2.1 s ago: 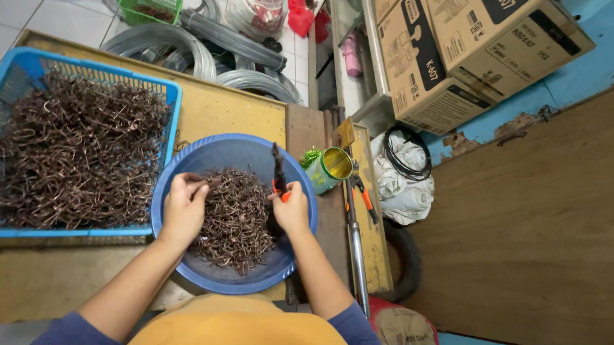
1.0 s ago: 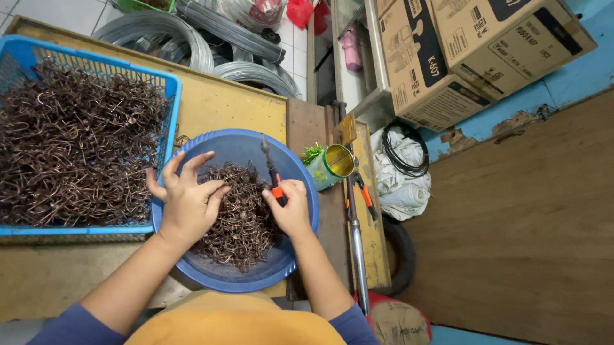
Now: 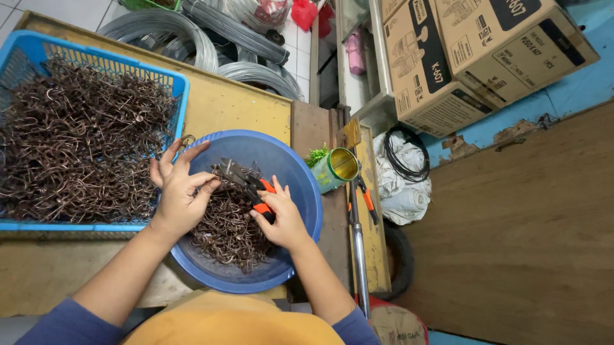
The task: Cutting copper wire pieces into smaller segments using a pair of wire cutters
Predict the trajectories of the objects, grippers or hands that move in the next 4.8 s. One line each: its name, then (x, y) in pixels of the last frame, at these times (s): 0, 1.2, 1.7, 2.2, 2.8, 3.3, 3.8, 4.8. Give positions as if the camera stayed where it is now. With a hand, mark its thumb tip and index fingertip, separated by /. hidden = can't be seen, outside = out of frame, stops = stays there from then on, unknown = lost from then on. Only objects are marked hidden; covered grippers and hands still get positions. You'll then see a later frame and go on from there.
orange-handled wire cutters: (252, 188) (248, 188) (252, 192) (252, 192) (251, 193) (251, 194) (249, 192) (282, 194)
left hand: (220, 180)/(217, 185) (221, 181)/(222, 187) (227, 185)/(227, 189) (226, 185)/(226, 188) (227, 185)/(227, 188) (227, 186)/(224, 189) (224, 183)/(225, 188) (239, 200)/(245, 191)
right hand: (249, 215)/(258, 205) (245, 213)/(255, 205) (257, 218)/(259, 186) (255, 214)/(259, 192) (252, 213)/(264, 183) (255, 212)/(258, 193) (255, 212)/(262, 203) (273, 203)/(283, 179)

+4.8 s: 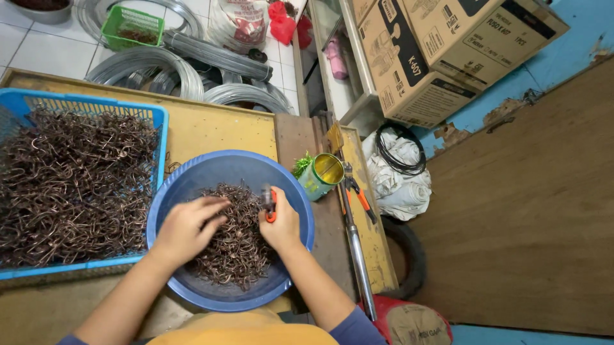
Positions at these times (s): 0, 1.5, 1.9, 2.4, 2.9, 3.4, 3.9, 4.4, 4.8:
orange-handled wire cutters: (270, 204) (251, 204) (250, 205) (253, 205) (257, 201) (259, 201) (251, 205) stops
bent copper wire piece: hidden hidden (103, 195) (176, 199) (215, 205) (210, 207) (215, 211) stops
left hand: (225, 216)/(230, 206) (116, 211)/(112, 199) (107, 201)/(93, 192) (176, 203)/(165, 193) (215, 211)/(217, 208) (209, 208)/(207, 209) (215, 213)/(211, 213) stops
right hand: (262, 214)/(269, 189) (258, 219)/(254, 192) (258, 220)/(255, 193) (258, 221)/(257, 193) (259, 216)/(260, 192) (262, 217)/(262, 196) (257, 222)/(254, 193) (253, 224)/(251, 195) (254, 223)/(253, 199)

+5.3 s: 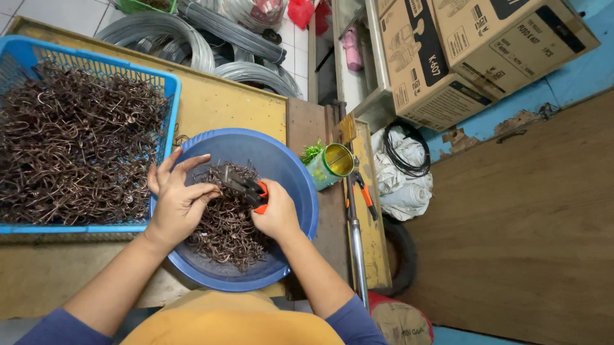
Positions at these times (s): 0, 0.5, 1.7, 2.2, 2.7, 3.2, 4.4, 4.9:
right hand: (256, 209)/(258, 184) (242, 215)/(260, 186) (251, 210)/(256, 195) (259, 205)/(265, 186) (258, 212)/(263, 188) (254, 214)/(261, 191) (247, 210)/(254, 192) (234, 217)/(255, 184)

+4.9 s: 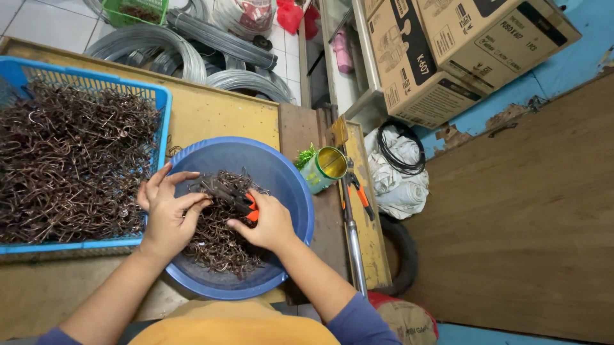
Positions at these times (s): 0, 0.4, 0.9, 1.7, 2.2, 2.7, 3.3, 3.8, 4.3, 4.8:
orange-handled wire cutters: (241, 204) (238, 205) (234, 205) (270, 189) (257, 192) (254, 195) stops
bent copper wire piece: (211, 197) (212, 199) (210, 198) (197, 188) hidden hidden hidden hidden hidden hidden
left hand: (212, 201)/(206, 198) (214, 204)/(210, 202) (212, 201)/(208, 199) (195, 192)/(194, 189) (179, 184)/(180, 174) (130, 191)/(114, 188) (95, 182)/(86, 170) (123, 188)/(120, 186) (127, 186)/(123, 170) (100, 183)/(63, 148)
right hand: (230, 224)/(250, 191) (237, 220)/(247, 208) (232, 220)/(246, 210) (269, 204)/(274, 191) (260, 204)/(265, 194) (261, 208)/(261, 197) stops

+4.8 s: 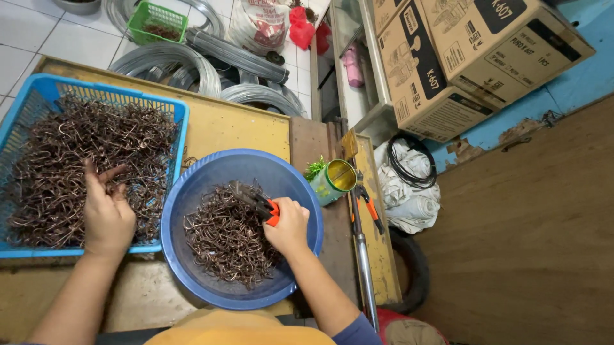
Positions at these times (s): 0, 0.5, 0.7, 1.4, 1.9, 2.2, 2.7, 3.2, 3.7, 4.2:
orange-handled wire cutters: (262, 207) (259, 210) (260, 210) (260, 210) (259, 210) (259, 210) (251, 215) (252, 216) (270, 202) (262, 212)
bent copper wire piece: hidden hidden hidden hidden hidden hidden hidden (140, 188) (202, 191) (222, 206)
left hand: (118, 191)/(87, 157) (145, 193)/(139, 186) (149, 196)/(130, 173) (125, 208)/(143, 168) (130, 197)/(122, 182) (145, 194)/(144, 182) (128, 199)/(142, 177) (141, 191)/(133, 185) (204, 192)/(200, 192) (223, 216)/(223, 212)

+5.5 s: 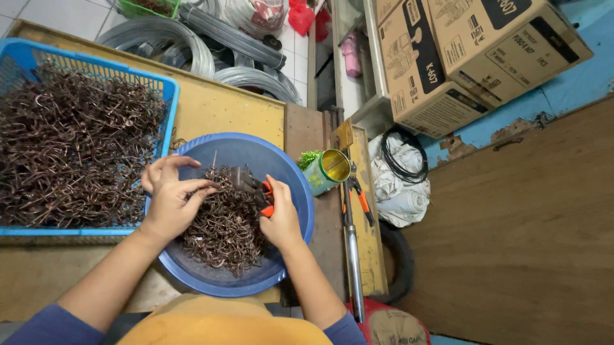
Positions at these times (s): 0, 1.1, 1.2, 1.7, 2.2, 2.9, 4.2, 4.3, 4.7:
orange-handled wire cutters: (258, 191) (251, 187) (254, 186) (257, 186) (253, 189) (247, 195) (242, 198) stops
left hand: (211, 188)/(212, 182) (204, 190)/(207, 197) (209, 193)/(209, 200) (210, 197)/(216, 203) (217, 198)/(216, 205) (213, 200)/(208, 202) (205, 189)/(201, 188) stops
right hand: (267, 215)/(266, 176) (263, 212)/(262, 175) (269, 208)/(268, 171) (275, 206)/(271, 170) (272, 206)/(268, 175) (258, 215)/(256, 185) (249, 224)/(252, 215) stops

